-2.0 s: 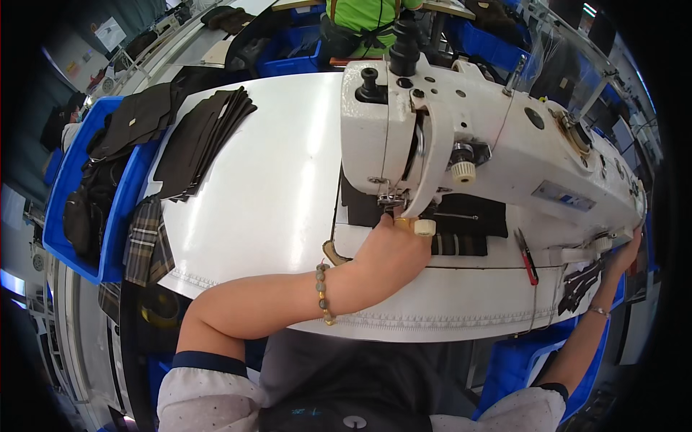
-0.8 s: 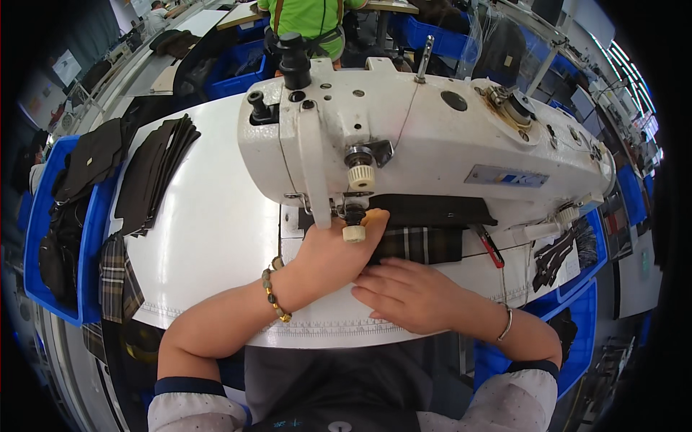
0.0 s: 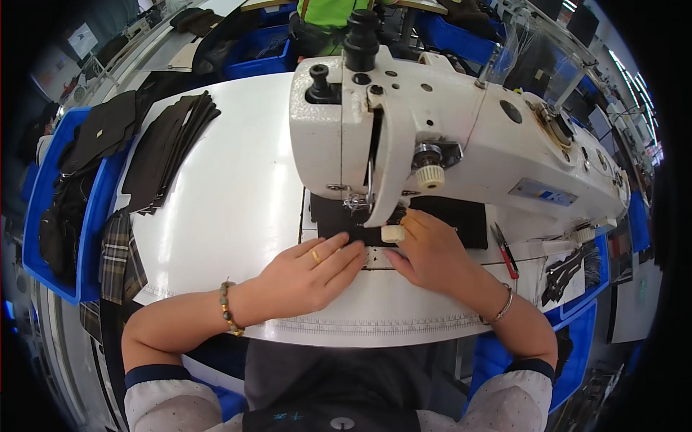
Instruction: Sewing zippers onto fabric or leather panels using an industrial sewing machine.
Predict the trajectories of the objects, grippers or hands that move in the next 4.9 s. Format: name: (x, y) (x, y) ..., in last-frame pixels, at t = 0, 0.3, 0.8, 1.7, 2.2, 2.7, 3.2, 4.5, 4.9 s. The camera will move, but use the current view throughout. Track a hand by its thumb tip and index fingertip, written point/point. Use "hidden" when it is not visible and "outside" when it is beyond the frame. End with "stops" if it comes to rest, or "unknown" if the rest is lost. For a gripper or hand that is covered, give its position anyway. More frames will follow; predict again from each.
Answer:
dark fabric panel with zipper and plaid lining: (416, 216) (355, 224) (358, 221) (356, 224) (371, 222) (371, 214) (382, 207) (379, 208) (375, 207)
left hand: (334, 275)/(359, 255) (292, 256)/(296, 233) (314, 214)/(325, 205) (306, 251)/(330, 228) (330, 250)/(348, 225) (331, 242)/(350, 216) (342, 244)/(358, 217) stops
right hand: (389, 252)/(390, 225) (378, 253)/(376, 231) (385, 232)/(367, 216) (369, 256)/(365, 226) (395, 265)/(387, 215) (649, 177)/(645, 175) (639, 197)/(637, 193) (629, 206)/(624, 195) (630, 206)/(630, 196)

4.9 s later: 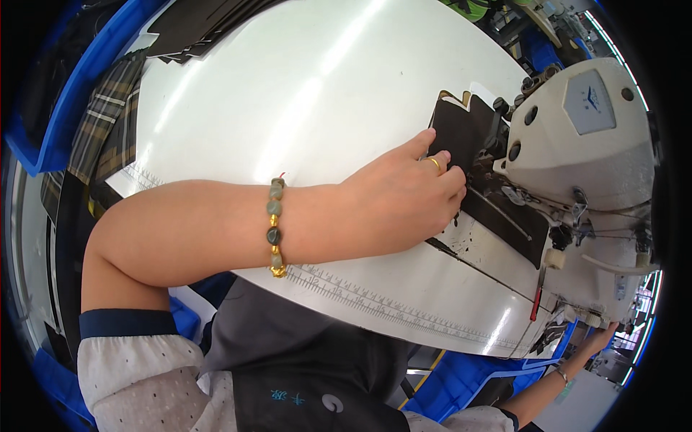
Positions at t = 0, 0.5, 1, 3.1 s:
dark fabric panel with zipper and plaid lining: (483, 192) (483, 195) (477, 202) (466, 189)
left hand: (429, 205)/(453, 184) (426, 204)/(452, 184) (424, 209)/(448, 191) (405, 203)/(427, 183)
right hand: (612, 320)/(615, 313) (608, 316)/(611, 308) (603, 336)/(605, 332) (626, 343)/(628, 334)

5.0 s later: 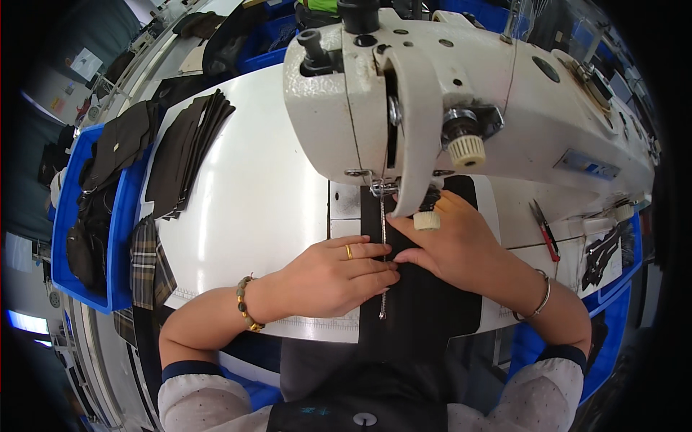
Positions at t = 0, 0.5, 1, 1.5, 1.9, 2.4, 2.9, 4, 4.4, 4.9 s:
dark fabric panel with zipper and plaid lining: (419, 281) (416, 284) (415, 284) (415, 282) (415, 279) (418, 275) (415, 273) (413, 249) (416, 245) (423, 248)
left hand: (379, 294)/(390, 270) (373, 275)/(376, 219) (380, 275)/(381, 222) (381, 270)/(381, 218) (379, 265)/(383, 213) (376, 262)/(379, 213) (378, 259)/(378, 212) (358, 314)/(374, 297) (367, 318)/(364, 315) (373, 318)/(366, 316)
right hand: (404, 260)/(409, 230) (395, 275)/(390, 215) (403, 276)/(391, 214) (402, 272)/(389, 207) (400, 268)/(389, 205) (394, 264)/(393, 200) (395, 264)/(395, 197) (419, 319)/(398, 293) (442, 324)/(433, 283) (502, 248)/(511, 236)

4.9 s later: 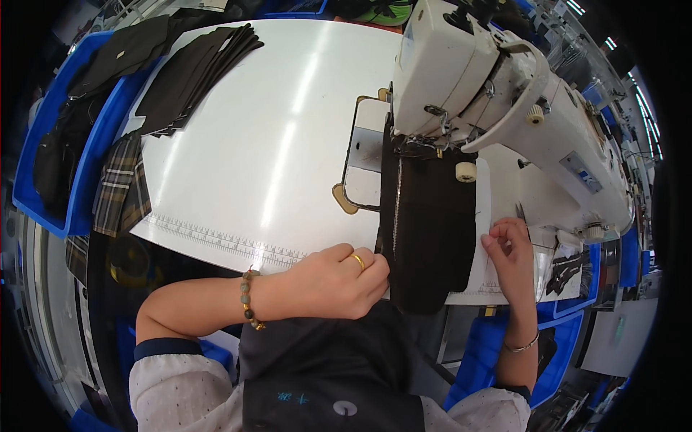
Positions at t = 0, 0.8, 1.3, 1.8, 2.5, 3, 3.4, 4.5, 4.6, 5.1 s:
dark fabric panel with zipper and plaid lining: (429, 216) (439, 222) (445, 225) (441, 227) (440, 227) (425, 227) (422, 224) (417, 198) (417, 193) (416, 185)
left hand: (367, 277)/(361, 273) (374, 283)/(369, 271) (372, 285)/(366, 275) (369, 286)/(362, 276) (368, 292)/(365, 278) (349, 294)/(366, 271) (340, 296)/(350, 279) (370, 254)/(385, 195) (373, 244)/(387, 186) (379, 227)/(385, 176)
right hand: (487, 239)/(496, 232) (461, 293)/(453, 274) (454, 288)/(444, 270) (451, 287)/(444, 261) (453, 295)/(444, 276) (428, 311)/(421, 291) (396, 297)/(382, 269) (391, 264)/(398, 205) (392, 256)/(400, 197) (391, 242)/(399, 185)

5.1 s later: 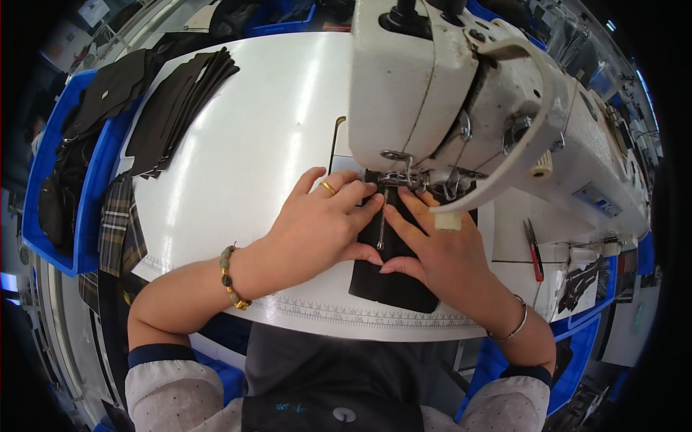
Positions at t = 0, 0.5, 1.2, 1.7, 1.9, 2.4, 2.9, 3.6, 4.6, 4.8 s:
dark fabric panel with zipper and plaid lining: (409, 211) (413, 204) (402, 210) (403, 203) (405, 202) (415, 210) (404, 202) (399, 204) (399, 186) (404, 188)
left hand: (370, 260)/(374, 204) (361, 283)/(374, 241) (369, 239)/(381, 205) (366, 241)/(380, 210) (367, 243)/(381, 208) (370, 251)/(384, 209) (365, 251)/(382, 208) (365, 249)/(379, 209) (352, 220)/(362, 204) (359, 217)/(369, 203)
right hand: (384, 273)/(390, 213) (386, 296)/(393, 248) (391, 252)/(396, 201) (395, 255)/(393, 201) (394, 251)/(394, 201) (451, 209)/(433, 199) (398, 230)/(391, 201) (399, 238)/(395, 204) (414, 210)/(414, 197) (416, 209)/(417, 199)

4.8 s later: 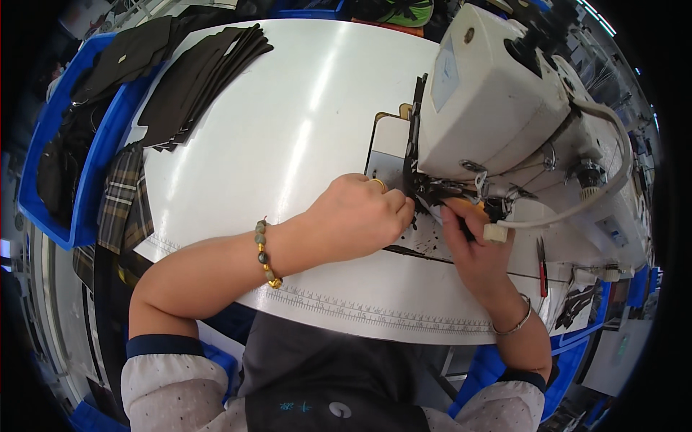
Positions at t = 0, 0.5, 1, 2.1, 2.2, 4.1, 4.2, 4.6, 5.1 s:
dark fabric panel with zipper and plaid lining: (432, 192) (431, 196) (430, 210) (426, 209) (427, 209) (397, 212) (452, 218) (426, 213) (436, 218)
left hand: (385, 215)/(396, 202) (389, 219)/(388, 216) (377, 233)/(368, 229) (388, 232)/(400, 207) (388, 233)/(399, 208) (377, 225)/(390, 196) (402, 226)/(417, 198) (385, 221)/(397, 196) (392, 221)/(404, 194)
right hand: (442, 215)/(444, 205) (431, 222)/(430, 209) (416, 236)/(412, 207) (418, 244)/(417, 218) (418, 243)/(417, 218) (646, 285)/(646, 278) (632, 281)/(630, 271) (637, 267)/(633, 255) (603, 285)/(607, 275)

